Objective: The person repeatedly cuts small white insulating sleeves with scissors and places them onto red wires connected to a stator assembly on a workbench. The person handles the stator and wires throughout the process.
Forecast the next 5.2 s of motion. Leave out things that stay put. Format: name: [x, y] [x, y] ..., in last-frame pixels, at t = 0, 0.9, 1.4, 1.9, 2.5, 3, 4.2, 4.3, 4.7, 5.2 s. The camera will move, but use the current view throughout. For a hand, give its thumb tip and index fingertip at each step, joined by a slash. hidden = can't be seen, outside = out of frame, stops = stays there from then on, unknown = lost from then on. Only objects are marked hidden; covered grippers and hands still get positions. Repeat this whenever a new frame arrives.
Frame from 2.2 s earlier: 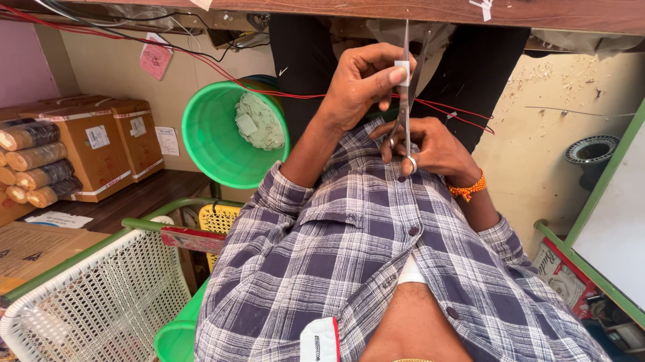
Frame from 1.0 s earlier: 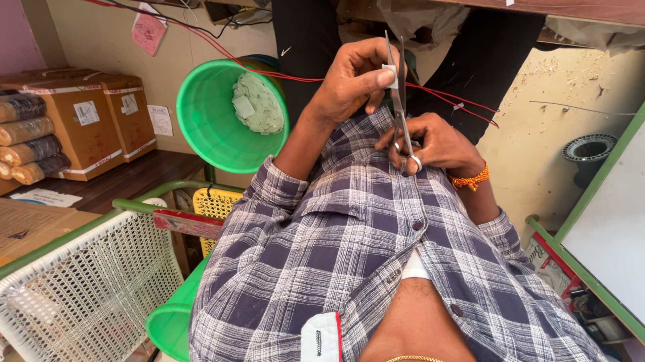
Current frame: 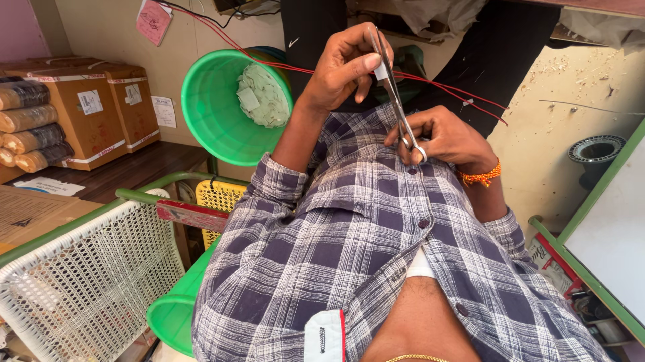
steel scissors: [394, 97] [449, 60] [479, 48] [480, 76] [478, 67] [397, 96] [392, 90] [392, 91] [392, 95] [430, 72]
small white insulating piece: [381, 70] [384, 55] [407, 83] [413, 91] [410, 89] [382, 55] [372, 60] [371, 63] [372, 66] [374, 51]
left hand: [375, 58]/[381, 57] [384, 46]/[397, 40] [412, 88]/[428, 48] [415, 91]/[421, 89] [411, 94]/[411, 84] [378, 60]/[372, 0] [369, 57]/[379, 56] [369, 62]/[375, 59] [365, 63]/[371, 58] [365, 45]/[366, 44]
right hand: [405, 159]/[390, 143] [431, 120]/[409, 102] [417, 90]/[427, 70] [413, 94]/[430, 88] [412, 99]/[424, 84] [409, 168]/[378, 137] [407, 155]/[396, 136] [411, 158]/[399, 139] [413, 156]/[402, 137] [422, 137]/[415, 121]

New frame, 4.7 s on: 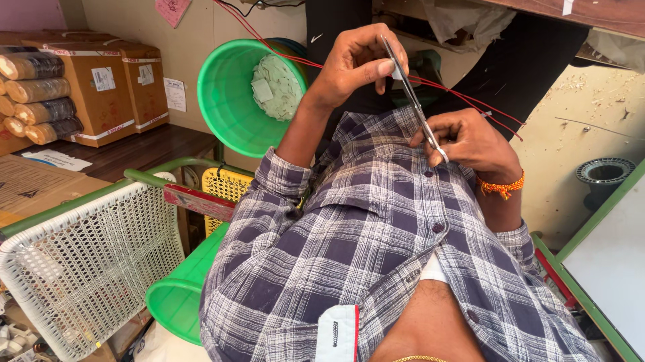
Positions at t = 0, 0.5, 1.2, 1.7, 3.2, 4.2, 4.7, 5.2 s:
steel scissors: [413, 101] [454, 81] outside outside stops
small white insulating piece: [396, 70] [400, 55] [401, 48] [458, 74] [466, 42] [479, 67] outside outside
left hand: [390, 66]/[396, 62] [392, 48]/[393, 48] [399, 43]/[402, 30] [449, 80]/[457, 52] [460, 57]/[461, 37] [479, 76]/[464, 78] outside outside
right hand: [427, 163]/[416, 143] [437, 145]/[431, 129] outside [452, 82]/[463, 70] [468, 42]/[474, 40] [484, 76]/[487, 72] outside outside

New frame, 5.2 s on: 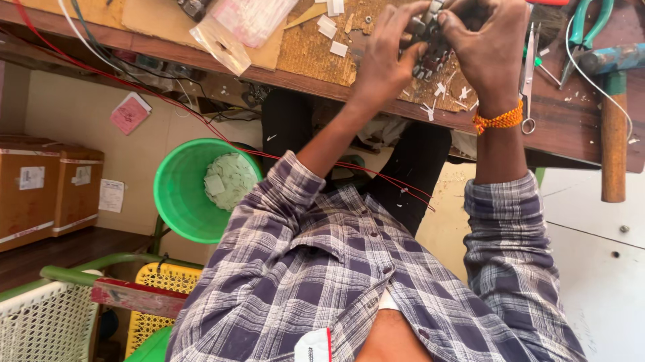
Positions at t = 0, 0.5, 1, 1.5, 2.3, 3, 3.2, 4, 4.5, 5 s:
steel scissors: [528, 80] [528, 80] [528, 80] [528, 80] [528, 80] [528, 76] [527, 83] [520, 89] [518, 129] [379, 165]
small white insulating piece: [446, 75] [446, 47] [446, 16] [444, 23] hidden hidden hidden hidden hidden hidden
small white insulating piece: [339, 48] [339, 48] [339, 48] [339, 48] [339, 48] [339, 56] [339, 59] [357, 109] [362, 109] [380, 127]
round stator with copper windings: [433, 38] [436, 31] [440, 26] [440, 21] [435, 22] [430, 45] stops
left hand: [429, 42]/outside [426, 47]/[434, 1] [430, 48]/[436, 0] [425, 56]/[430, 7] [429, 53]/[432, 6] [342, 55]/[340, 42] [342, 62]/[338, 55] [352, 109]/[366, 110] [358, 116]/[357, 108] [377, 133]/[377, 94]
right hand: [443, 12]/[442, 17] [444, 20]/[453, 24] [449, 19]/[458, 12] [445, 25]/[455, 21] [439, 22]/[450, 20] [492, 92]/[492, 100] [508, 96]/[502, 103] [506, 128]/[522, 121] [492, 164]/[506, 143] [382, 219]/[350, 197]

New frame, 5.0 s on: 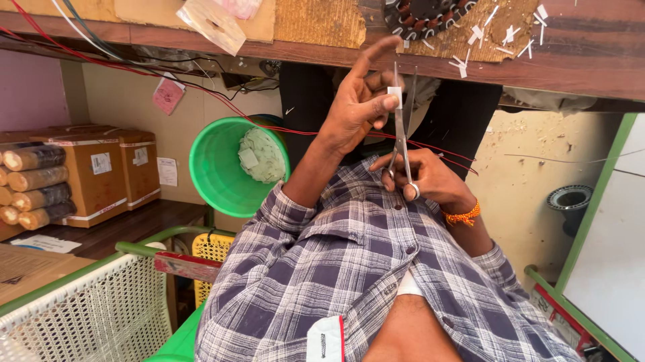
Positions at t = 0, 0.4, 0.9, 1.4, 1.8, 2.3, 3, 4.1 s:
steel scissors: [401, 136] [396, 125] [389, 130] [388, 136] [387, 142] [485, 109] [461, 110] [390, 148]
small white insulating piece: [394, 97] [387, 88] [377, 94] [370, 106] [368, 114] [377, 110] [401, 134] [382, 115]
left hand: [395, 100]/[394, 52] [384, 90]/[393, 82] [374, 95]/[383, 88] [365, 100]/[373, 97] [364, 109]/[367, 105] [376, 119]/[382, 85] [402, 131]/[401, 126] [381, 114]/[384, 77]
right hand: [405, 196]/[374, 169] [400, 190]/[375, 162] [387, 188]/[378, 168] [396, 192]/[386, 175] [402, 197]/[395, 181] [427, 148]/[428, 109] [406, 137]/[416, 124] [397, 205]/[368, 178]

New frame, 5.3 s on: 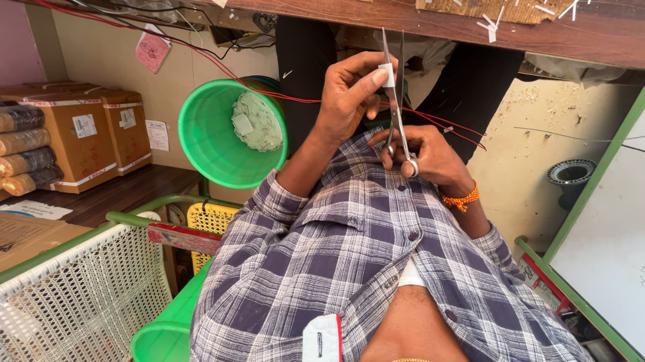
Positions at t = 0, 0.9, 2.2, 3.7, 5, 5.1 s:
steel scissors: [396, 109] [393, 105] [386, 120] outside stops
small white insulating piece: [387, 75] [381, 71] [369, 94] [425, 103] [414, 90] [414, 96]
left hand: [380, 74]/[393, 62] [376, 70]/[387, 59] [360, 87]/[364, 81] [422, 104]/[427, 86] [409, 94]/[410, 84] [414, 115]/[418, 82]
right hand: [402, 173]/[374, 145] [395, 169]/[381, 146] [399, 178]/[396, 166] [425, 106]/[431, 101] [415, 87]/[418, 84] [417, 89]/[424, 87]

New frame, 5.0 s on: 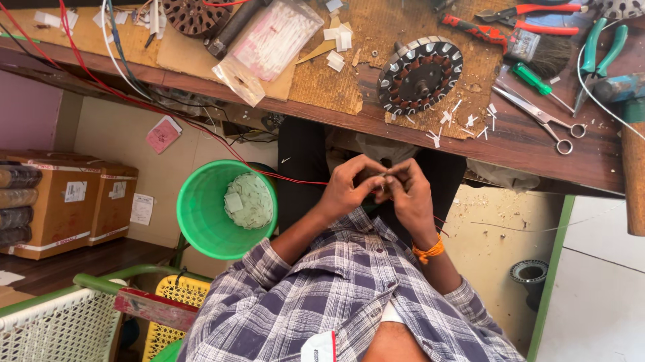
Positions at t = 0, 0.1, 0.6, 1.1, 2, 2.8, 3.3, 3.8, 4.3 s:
small white insulating piece: [386, 178] [386, 182] [400, 190] [405, 187] [485, 129] [466, 79] [453, 48] hidden hidden
round stator with copper windings: [420, 76] [420, 76] [420, 76] [420, 76] [443, 64] [448, 52] stops
left hand: [382, 180]/[383, 173] [386, 195]/[388, 171] [404, 203]/[390, 191] [404, 180]/[392, 182] [416, 75]/[419, 37] [453, 75]/[444, 31] [453, 75]/[446, 28] [447, 81]/[440, 37] [442, 81]/[437, 35]
right hand: [387, 177]/[389, 174] [388, 178]/[394, 177] [405, 188]/[408, 186] [405, 182]/[411, 181] [486, 131]/[495, 138] [458, 53]/[466, 57] [453, 54]/[463, 38] [454, 57]/[459, 50] [448, 55]/[451, 49]

